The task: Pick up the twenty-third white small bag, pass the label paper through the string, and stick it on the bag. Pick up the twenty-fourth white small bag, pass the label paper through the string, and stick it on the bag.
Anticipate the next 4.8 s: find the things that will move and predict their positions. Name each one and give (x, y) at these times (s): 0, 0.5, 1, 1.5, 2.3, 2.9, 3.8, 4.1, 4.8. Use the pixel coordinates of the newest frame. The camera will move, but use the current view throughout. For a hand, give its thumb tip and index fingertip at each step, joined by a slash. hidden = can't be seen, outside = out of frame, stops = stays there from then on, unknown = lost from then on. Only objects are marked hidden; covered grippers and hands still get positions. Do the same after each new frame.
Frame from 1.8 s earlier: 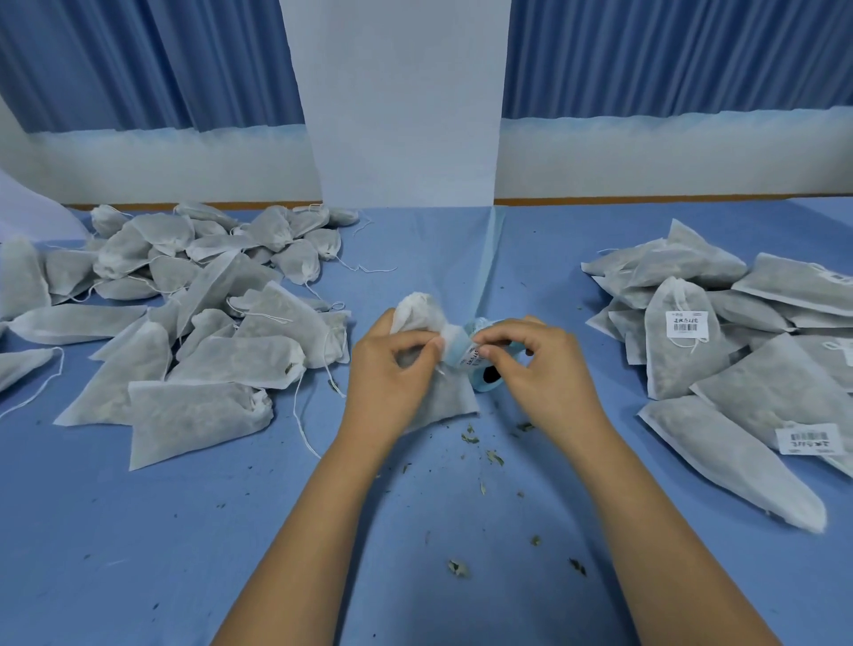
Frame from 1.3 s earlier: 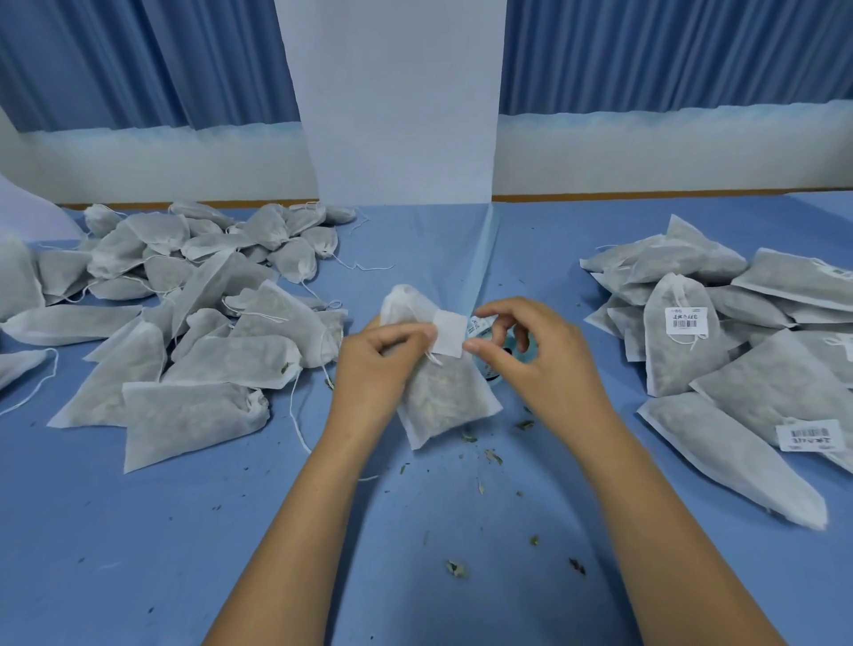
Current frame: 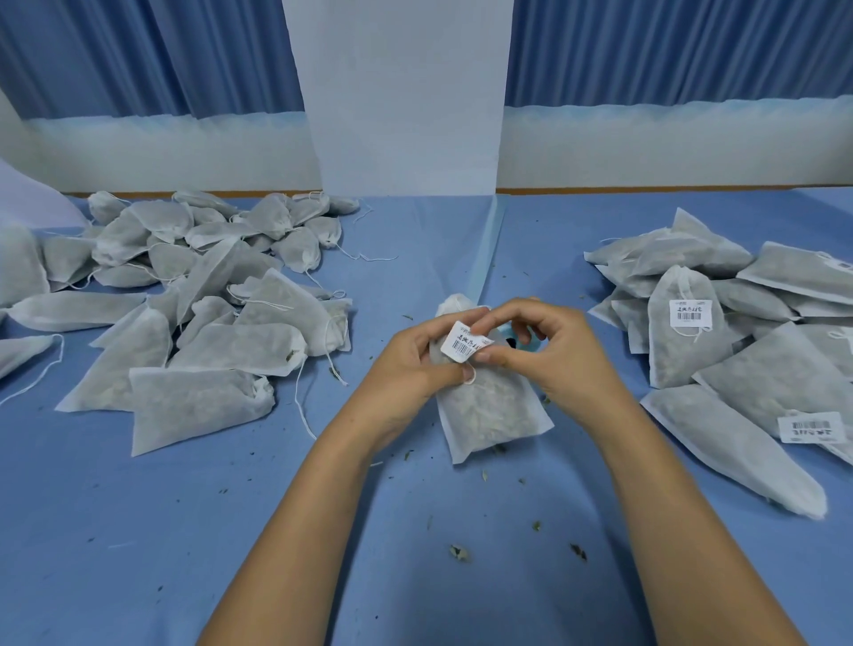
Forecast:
white drawstring sachet: (488, 393) (476, 387) (505, 335) (642, 341) (702, 241) stops
white drawstring sachet: (292, 309) (292, 309) (292, 309) (292, 309) (292, 309) (281, 299) (365, 351) (399, 372) (423, 405)
white barcode label: (464, 344) (457, 351) (507, 306) (707, 328) hidden hidden hidden hidden hidden
left hand: (471, 378)/(491, 317) (463, 350)/(478, 309) (503, 291)/(465, 238) (698, 288)/(668, 275) (696, 301)/(721, 307) (342, 339)/(330, 318) (433, 322)/(425, 319) (427, 329)/(424, 347) (433, 344)/(444, 329)
right hand: (468, 353)/(475, 334) (495, 348)/(469, 332) (524, 306)/(537, 308) (700, 346)/(695, 351) (684, 330)/(666, 325) (411, 394)/(392, 398) (425, 325)/(423, 345) (493, 288)/(482, 298) (445, 323)/(443, 337)

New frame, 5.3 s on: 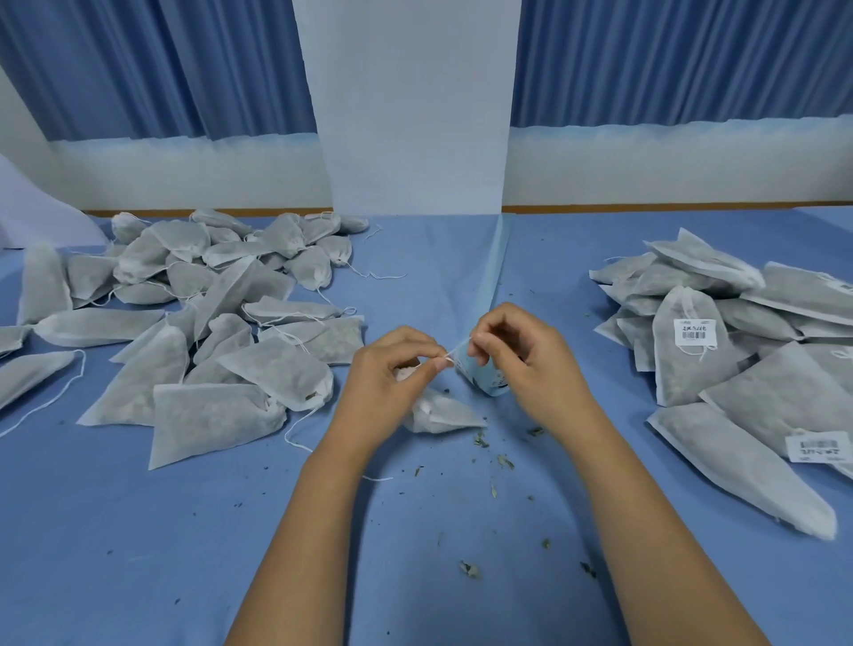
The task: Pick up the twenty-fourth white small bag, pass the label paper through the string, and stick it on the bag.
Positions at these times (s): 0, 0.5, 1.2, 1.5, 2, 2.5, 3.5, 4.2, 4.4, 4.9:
white drawstring sachet: (437, 413) (444, 413) (444, 413) (443, 415) (420, 429) (430, 416) (399, 339) (383, 337) (383, 338) (376, 316)
left hand: (446, 363)/(454, 366) (437, 346)/(441, 350) (436, 342)/(449, 352) (437, 345)/(449, 360) (420, 341)/(434, 349) (416, 359)/(407, 368) (408, 339)/(408, 327) (388, 337)/(395, 323) (387, 338)/(396, 326) (386, 323)/(390, 305)
right hand: (476, 335)/(476, 347) (442, 366)/(443, 380) (452, 342)/(458, 341) (444, 347)/(453, 346) (515, 320)/(507, 323) (475, 322)/(473, 331) (440, 368)/(451, 369) (518, 353)/(525, 330) (478, 386)/(493, 382) (481, 348)/(474, 344)

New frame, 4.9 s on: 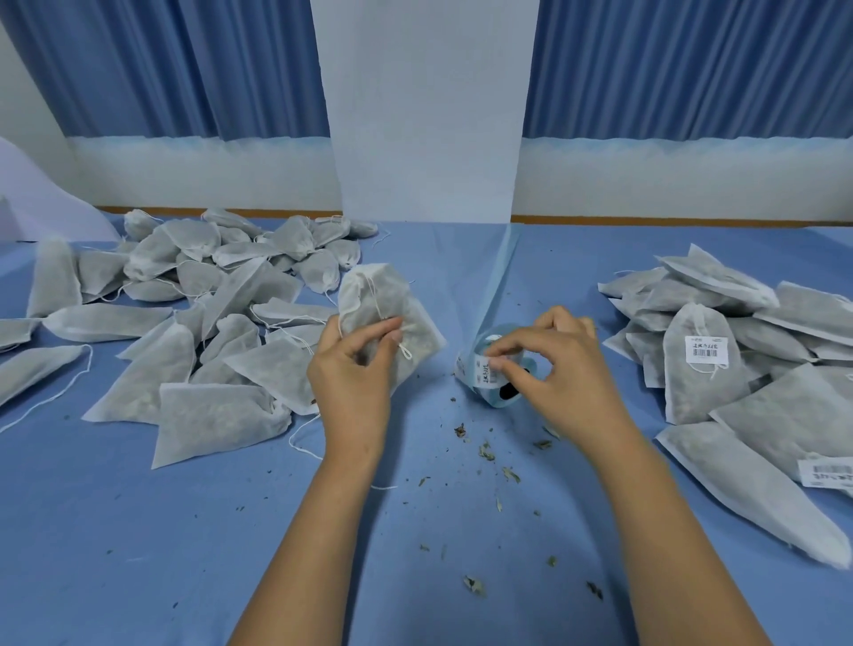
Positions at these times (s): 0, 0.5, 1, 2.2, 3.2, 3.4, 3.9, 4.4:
white drawstring sachet: (389, 324) (406, 312) (452, 327) (453, 376) (461, 375) (465, 378) (462, 375) (497, 366)
blue roll of barcode labels: (498, 370) (498, 370) (479, 384) hidden (513, 366) stops
white barcode label: (488, 372) (478, 336) (458, 361) (457, 374) (487, 338) (460, 357) (459, 370) (496, 365)
left hand: (395, 329)/(400, 312) (411, 325)/(421, 312) (459, 361)/(462, 346) (450, 350)/(456, 358) (464, 379)/(465, 337) (469, 384)/(467, 332) (467, 372)/(466, 330) (491, 340)/(452, 284)
right hand: (491, 358)/(484, 354) (496, 334)/(496, 331) (466, 369)/(477, 351) (463, 357)/(461, 356) (506, 332)/(511, 327) (476, 357)/(482, 354) (479, 376)/(483, 377) (510, 354)/(506, 352)

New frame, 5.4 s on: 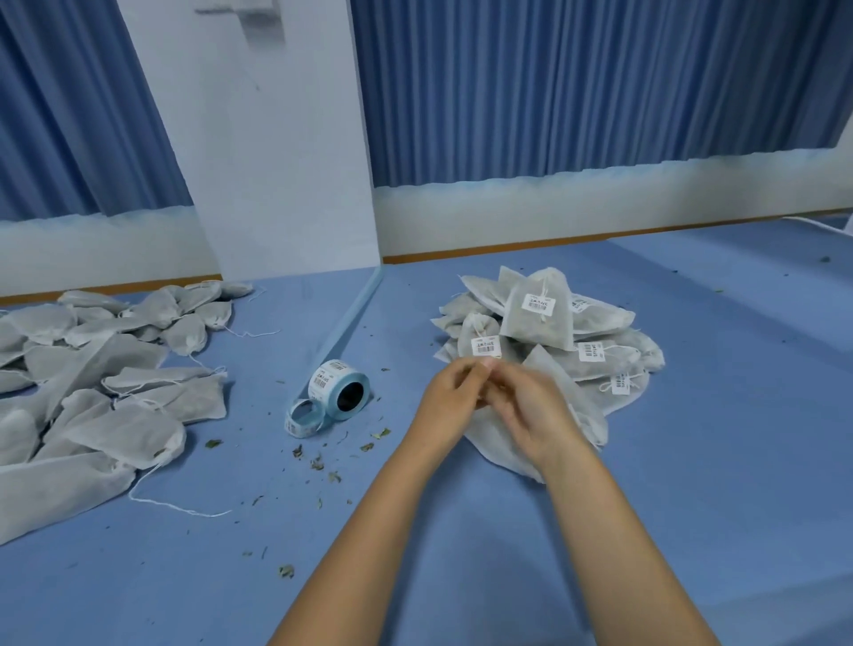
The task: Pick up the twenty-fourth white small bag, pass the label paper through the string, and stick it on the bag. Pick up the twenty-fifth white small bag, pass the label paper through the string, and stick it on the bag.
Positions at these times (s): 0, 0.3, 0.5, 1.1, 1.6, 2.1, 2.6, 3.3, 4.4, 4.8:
white drawstring sachet: (131, 436) (131, 436) (131, 436) (213, 402) (248, 414) (206, 441) (201, 445) (239, 454) (223, 445) (249, 462)
left hand: (488, 361)/(498, 366) (379, 373)/(394, 368) (245, 418)/(241, 405) (223, 420)/(249, 400) (230, 415)/(233, 400) (262, 427)/(275, 407) (296, 448)/(293, 449) (245, 410)/(253, 395) (261, 420)/(265, 429) (251, 416)/(252, 440)
right hand: (485, 368)/(472, 365) (377, 389)/(359, 385) (307, 412)/(298, 418) (232, 444)/(242, 410) (275, 413)/(261, 440) (265, 432)/(256, 458) (287, 400)/(265, 412) (274, 419)/(265, 429) (264, 418)/(272, 427) (251, 421)/(266, 424)

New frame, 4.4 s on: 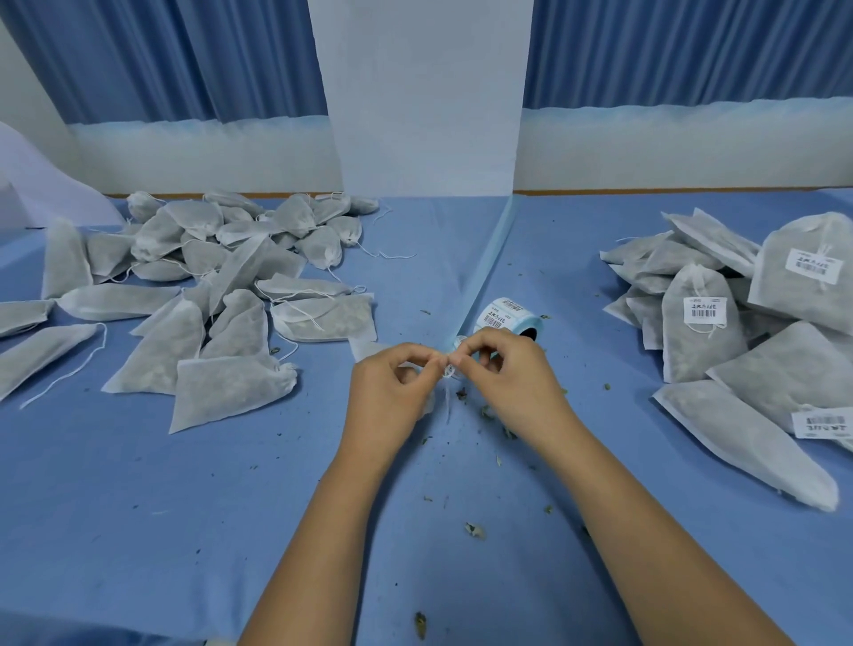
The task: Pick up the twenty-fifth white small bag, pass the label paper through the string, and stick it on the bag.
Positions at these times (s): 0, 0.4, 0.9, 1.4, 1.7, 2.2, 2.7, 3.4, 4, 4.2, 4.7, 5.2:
white drawstring sachet: (393, 373) (420, 398) (419, 404) (426, 402) (426, 402) (426, 402) (431, 403) (419, 364) (438, 326) (418, 338) (355, 327) (415, 325)
white barcode label: hidden hidden hidden hidden hidden hidden hidden hidden hidden hidden (454, 365) (451, 348)
left hand: (442, 355)/(449, 366) (433, 349)/(437, 376) (448, 352)/(455, 350) (440, 353)/(441, 367) (440, 352)/(441, 367) (441, 348)/(447, 360) (430, 365)/(460, 353) (378, 362)/(370, 312) (408, 325)/(384, 308) (424, 337)/(344, 293) (364, 346)/(377, 336) (438, 355)/(439, 340)
right hand: (446, 354)/(455, 365) (437, 355)/(452, 361) (457, 352)/(458, 360) (456, 357)/(454, 365) (456, 345)/(457, 355) (462, 344)/(460, 352) (490, 324)/(481, 339) (464, 332)/(458, 342) (476, 328)/(472, 335) (443, 352)/(441, 359) (472, 361)/(460, 352) (458, 351)/(455, 344)

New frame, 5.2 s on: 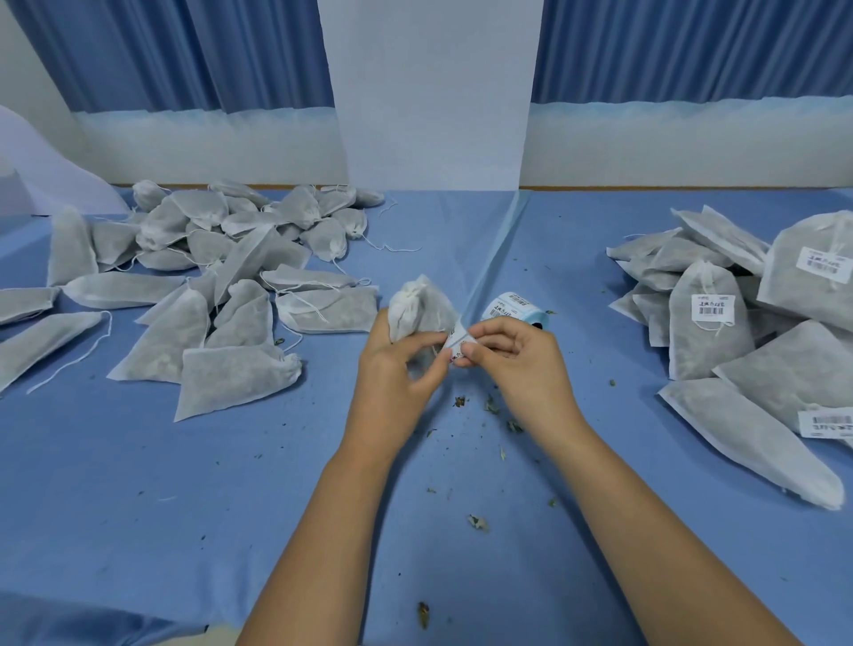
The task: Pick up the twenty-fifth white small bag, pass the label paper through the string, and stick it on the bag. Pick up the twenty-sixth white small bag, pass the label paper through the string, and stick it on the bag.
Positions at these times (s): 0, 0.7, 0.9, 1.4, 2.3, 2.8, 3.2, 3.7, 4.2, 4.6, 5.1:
white drawstring sachet: (421, 317) (365, 320) (378, 319) (445, 365) (465, 381) (459, 381) (455, 371) (620, 355) (783, 215) stops
white barcode label: (457, 341) (388, 319) (376, 307) (453, 358) (450, 358) (455, 357) (453, 361) (647, 351) hidden hidden hidden
left hand: (443, 348)/(445, 333) (368, 328)/(390, 340) (356, 312)/(377, 337) (436, 344)/(451, 350) (476, 390)/(476, 339) (452, 346)/(465, 320) (458, 351)/(437, 278) (629, 310)/(591, 292) (768, 270)/(707, 258) (613, 311)/(649, 309) (377, 327)/(364, 294)
right hand: (464, 344)/(462, 337) (471, 352)/(473, 348) (466, 374)/(471, 369) (462, 343)/(464, 344) (464, 353)/(465, 346) (466, 356)/(466, 351) (460, 358)/(469, 347) (645, 354)/(645, 362) (810, 287)/(808, 285) (602, 337)/(595, 326) (423, 353)/(414, 352)

